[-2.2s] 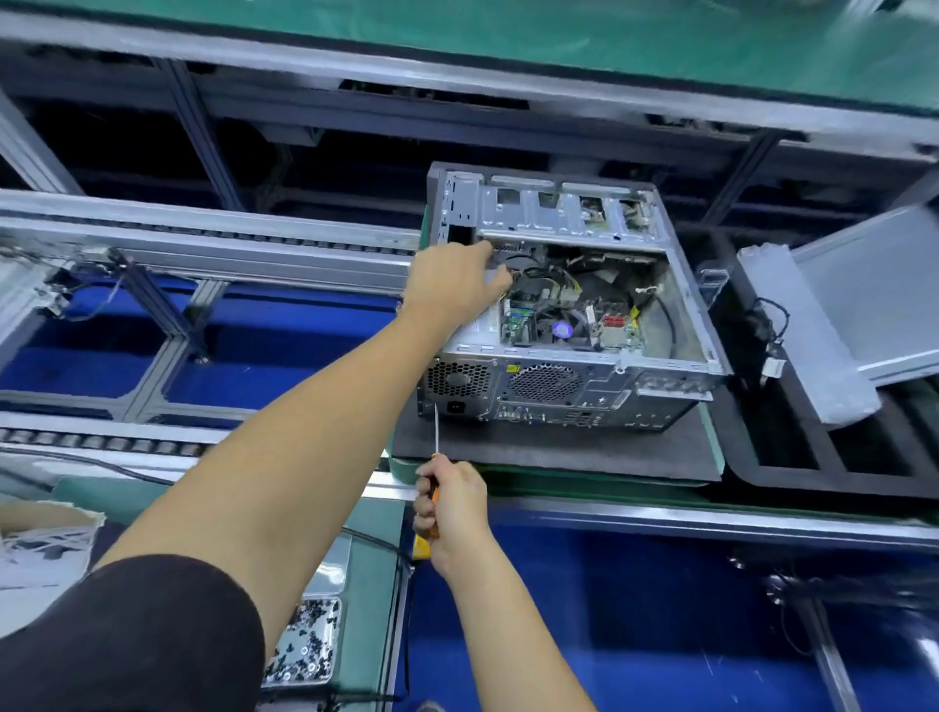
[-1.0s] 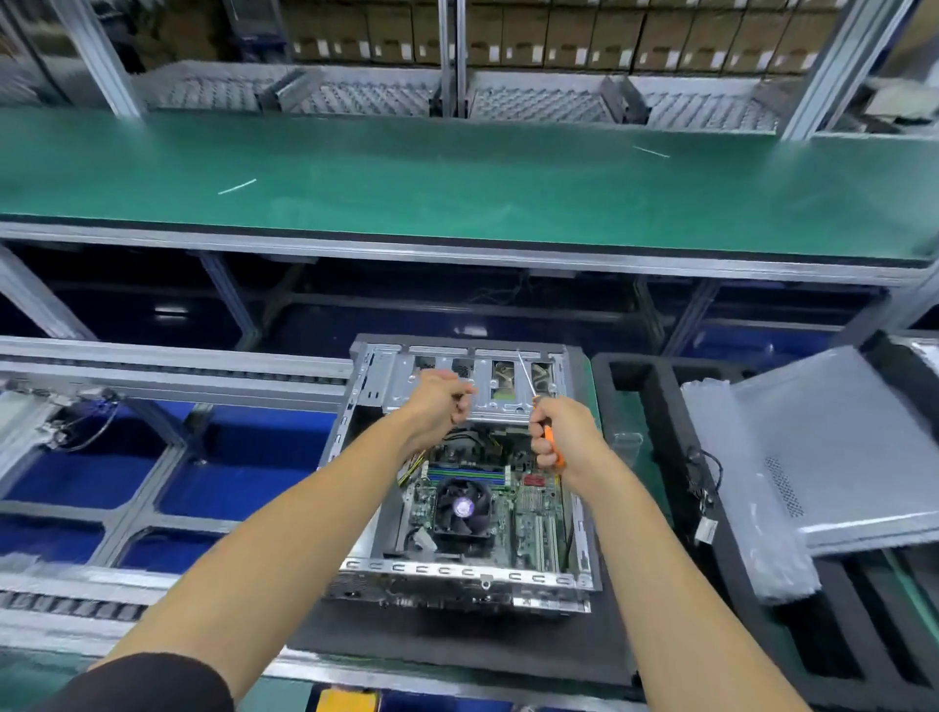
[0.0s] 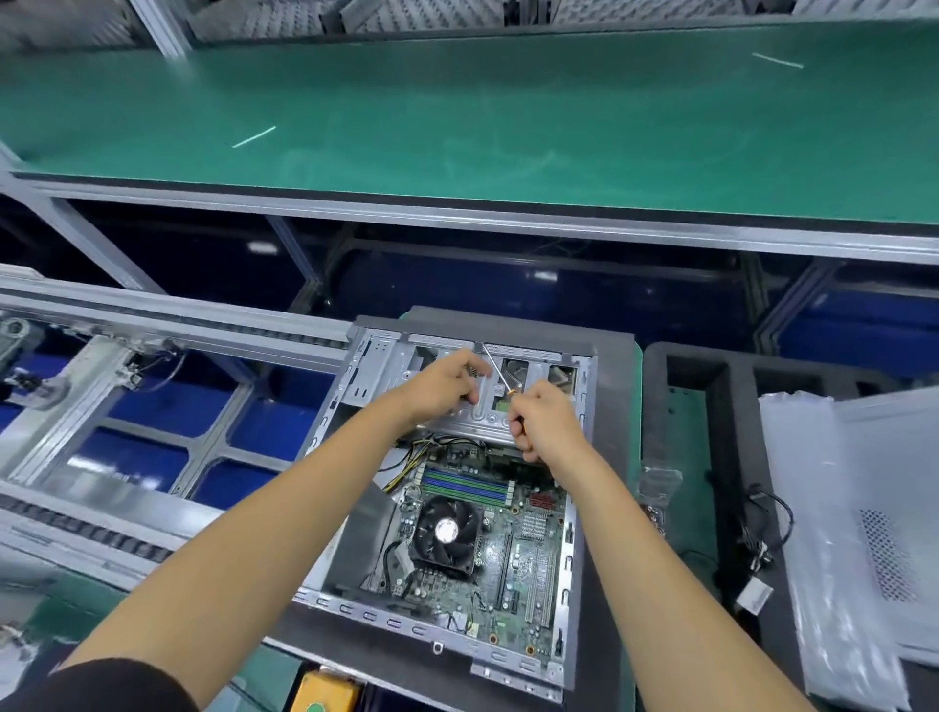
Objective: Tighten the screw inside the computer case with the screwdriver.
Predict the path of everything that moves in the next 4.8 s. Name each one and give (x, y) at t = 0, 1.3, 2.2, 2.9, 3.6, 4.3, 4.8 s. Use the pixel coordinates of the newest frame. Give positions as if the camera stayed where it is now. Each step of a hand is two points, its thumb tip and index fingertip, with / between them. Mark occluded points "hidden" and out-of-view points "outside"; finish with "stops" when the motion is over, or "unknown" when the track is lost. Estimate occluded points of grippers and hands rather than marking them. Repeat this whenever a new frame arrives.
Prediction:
orange and black screwdriver: (515, 399) (514, 393) (503, 395) (507, 395) (536, 365) (553, 359) (546, 357)
left hand: (462, 382)/(486, 375) (441, 366)/(439, 342) (416, 376)/(434, 363) (454, 351)/(460, 348) (472, 344)/(475, 343) (487, 354)/(492, 354) (493, 373)/(494, 364)
right hand: (516, 407)/(520, 407) (518, 414)/(523, 410) (507, 414)/(508, 412) (521, 407)/(513, 417) (554, 377)/(543, 383) (557, 357)/(561, 362) (549, 349)/(559, 351)

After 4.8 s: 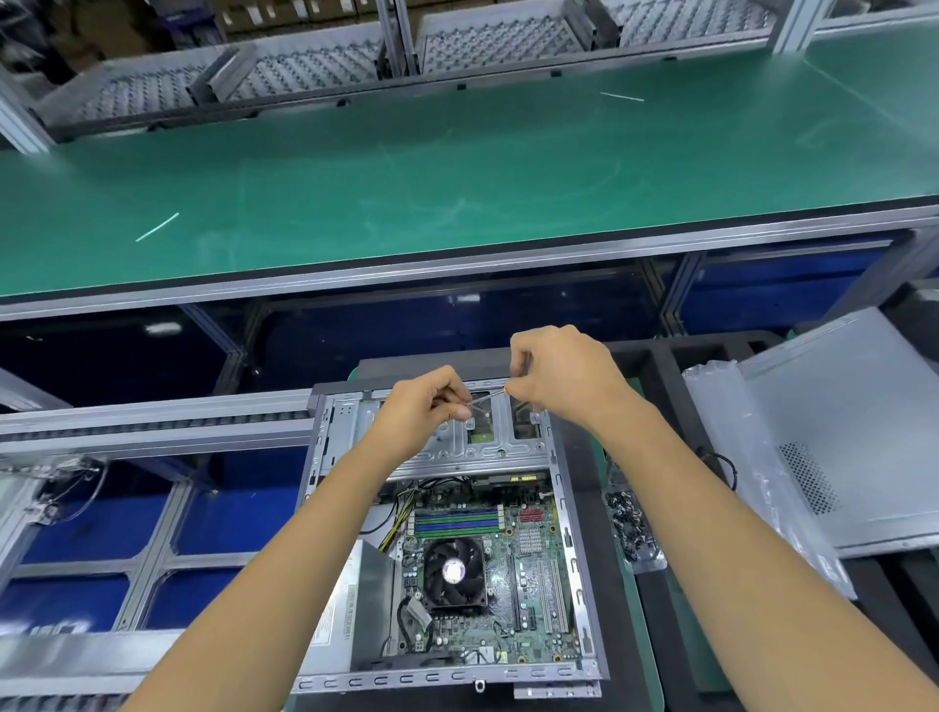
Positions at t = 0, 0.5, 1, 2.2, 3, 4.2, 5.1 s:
orange and black screwdriver: (511, 388) (509, 383) (506, 372) (498, 360) (505, 378) (495, 409) (457, 407)
left hand: (463, 411)/(464, 404) (449, 392)/(448, 390) (440, 377)/(443, 373) (433, 373)/(448, 369) (484, 477)/(462, 487) (479, 484)/(463, 483) (470, 453)/(456, 476)
right hand: (511, 379)/(521, 380) (520, 387)/(522, 380) (525, 379)/(528, 378) (520, 354)/(519, 358) (522, 375)/(525, 372) (507, 395)/(511, 392) (464, 406)/(458, 397)

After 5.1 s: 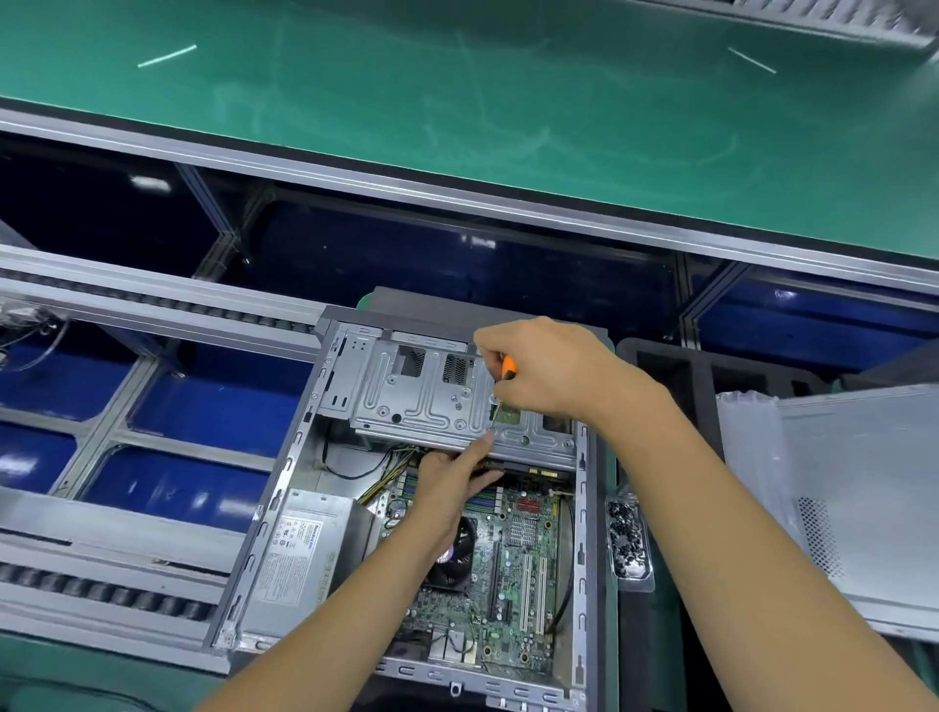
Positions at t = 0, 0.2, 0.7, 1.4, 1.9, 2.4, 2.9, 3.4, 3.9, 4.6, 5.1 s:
orange and black screwdriver: (503, 385) (495, 377) (500, 375) (503, 397) (494, 398) (488, 395) (490, 397) (488, 403) (489, 404) (493, 392) (502, 398)
right hand: (509, 386)/(509, 375) (492, 376)/(496, 369) (494, 366)/(490, 357) (505, 366)/(508, 363) (501, 366)/(500, 363) (495, 370)/(469, 370) (501, 381)/(469, 378) (488, 372)/(480, 371) (483, 363)/(487, 366) (507, 370)/(465, 356) (533, 375)/(499, 367)

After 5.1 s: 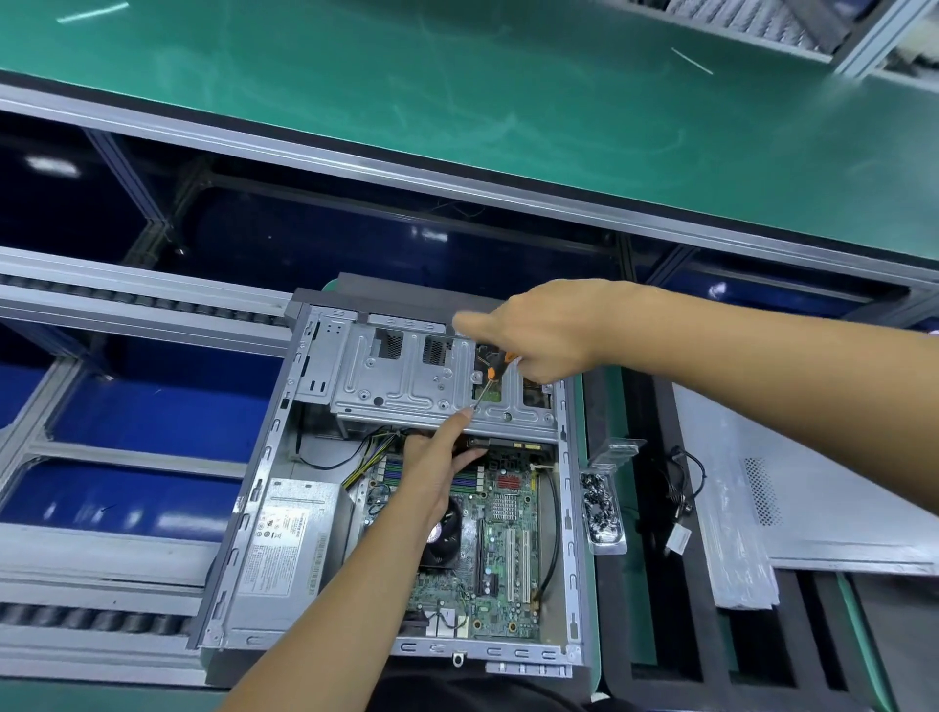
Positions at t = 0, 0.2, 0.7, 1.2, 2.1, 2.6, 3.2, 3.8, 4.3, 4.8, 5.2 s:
orange and black screwdriver: (493, 371) (489, 376) (481, 362) (480, 364) (486, 358) (490, 358) (505, 314) (529, 299) (534, 300) (530, 300) (521, 299)
left hand: (473, 414)/(460, 430) (473, 414)/(458, 431) (468, 410)/(458, 429) (469, 408)/(462, 428) (459, 423)/(433, 439) (437, 376)/(436, 368) (443, 362)/(437, 357) (471, 363)/(478, 356) (482, 358)/(483, 352) (484, 352)/(485, 348) (478, 350)/(487, 350)
right hand: (521, 349)/(490, 340) (498, 355)/(490, 347) (490, 337)/(487, 336) (485, 345)/(477, 337) (481, 348)/(482, 331) (495, 347)/(494, 335) (523, 293)/(525, 280) (550, 274)/(556, 261) (553, 274)/(559, 264) (548, 275)/(556, 263) (532, 281)/(538, 267)

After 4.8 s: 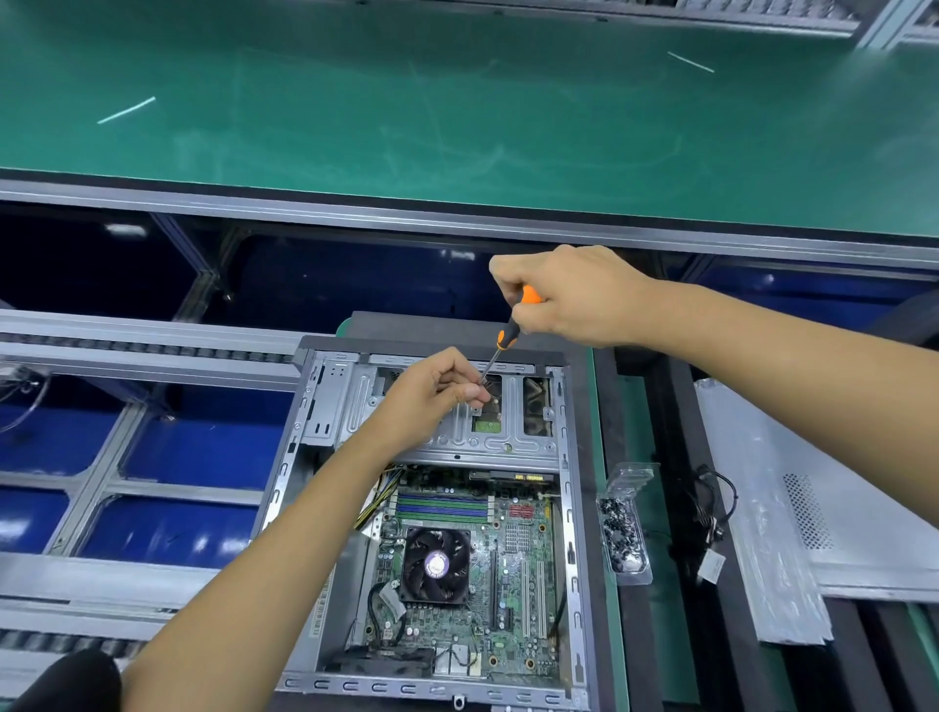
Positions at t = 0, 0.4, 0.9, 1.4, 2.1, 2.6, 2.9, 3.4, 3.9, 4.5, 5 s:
orange and black screwdriver: (505, 338) (497, 337) (484, 357) (481, 364) (473, 365) (474, 369) (481, 369) (475, 358) (481, 362) (481, 353) (480, 363)
left hand: (477, 387)/(477, 383) (473, 384)/(480, 384) (483, 404)/(480, 400) (487, 409)/(478, 403) (483, 410)/(477, 404) (489, 409)/(482, 399) (485, 403)/(482, 401) (489, 383)/(483, 369) (488, 393)/(481, 357) (500, 381)/(480, 366) (488, 387)/(490, 367)
right hand: (522, 311)/(526, 300) (507, 318)/(509, 305) (487, 338)/(488, 330) (478, 342)/(479, 336) (466, 346)/(472, 344) (459, 348)/(475, 342) (485, 351)/(464, 347) (473, 365)/(466, 344) (483, 347)/(464, 340) (468, 348)/(470, 332) (478, 358)/(454, 337)

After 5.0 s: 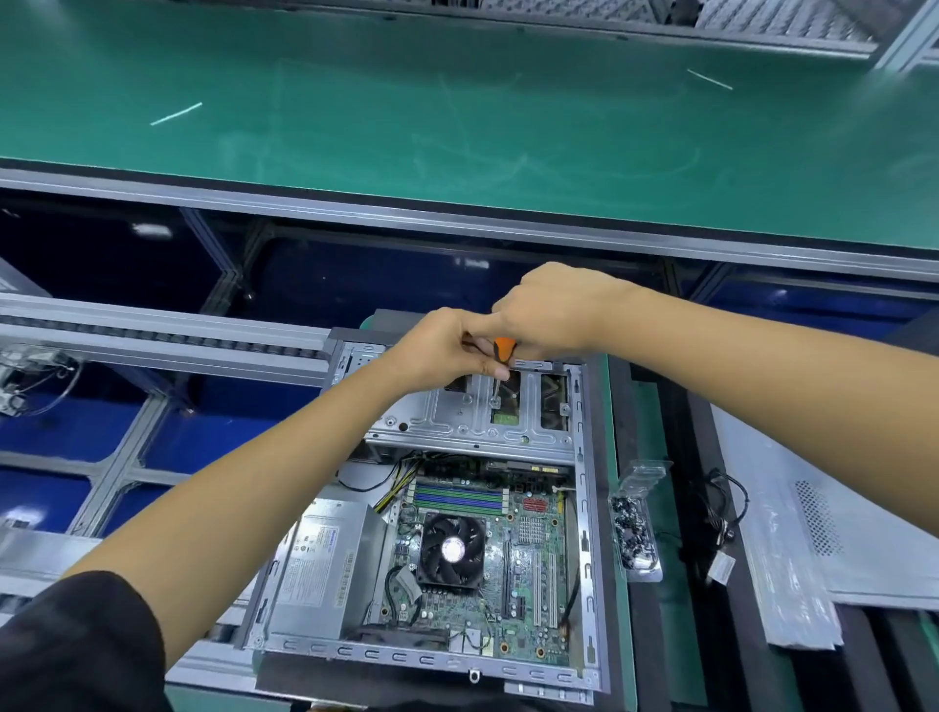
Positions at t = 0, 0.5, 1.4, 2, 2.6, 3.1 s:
orange and black screwdriver: (503, 354) (501, 359) (508, 362) (544, 332) (573, 332) (606, 298)
left hand: (510, 377)/(513, 357) (508, 382)/(524, 358) (472, 401)/(469, 396) (506, 385)/(498, 380) (517, 380)/(514, 375) (527, 343)/(530, 338)
right hand: (501, 349)/(479, 329) (505, 347)/(491, 334) (525, 337)/(533, 330) (567, 308)/(575, 301) (596, 307)/(622, 301) (643, 270)/(664, 270)

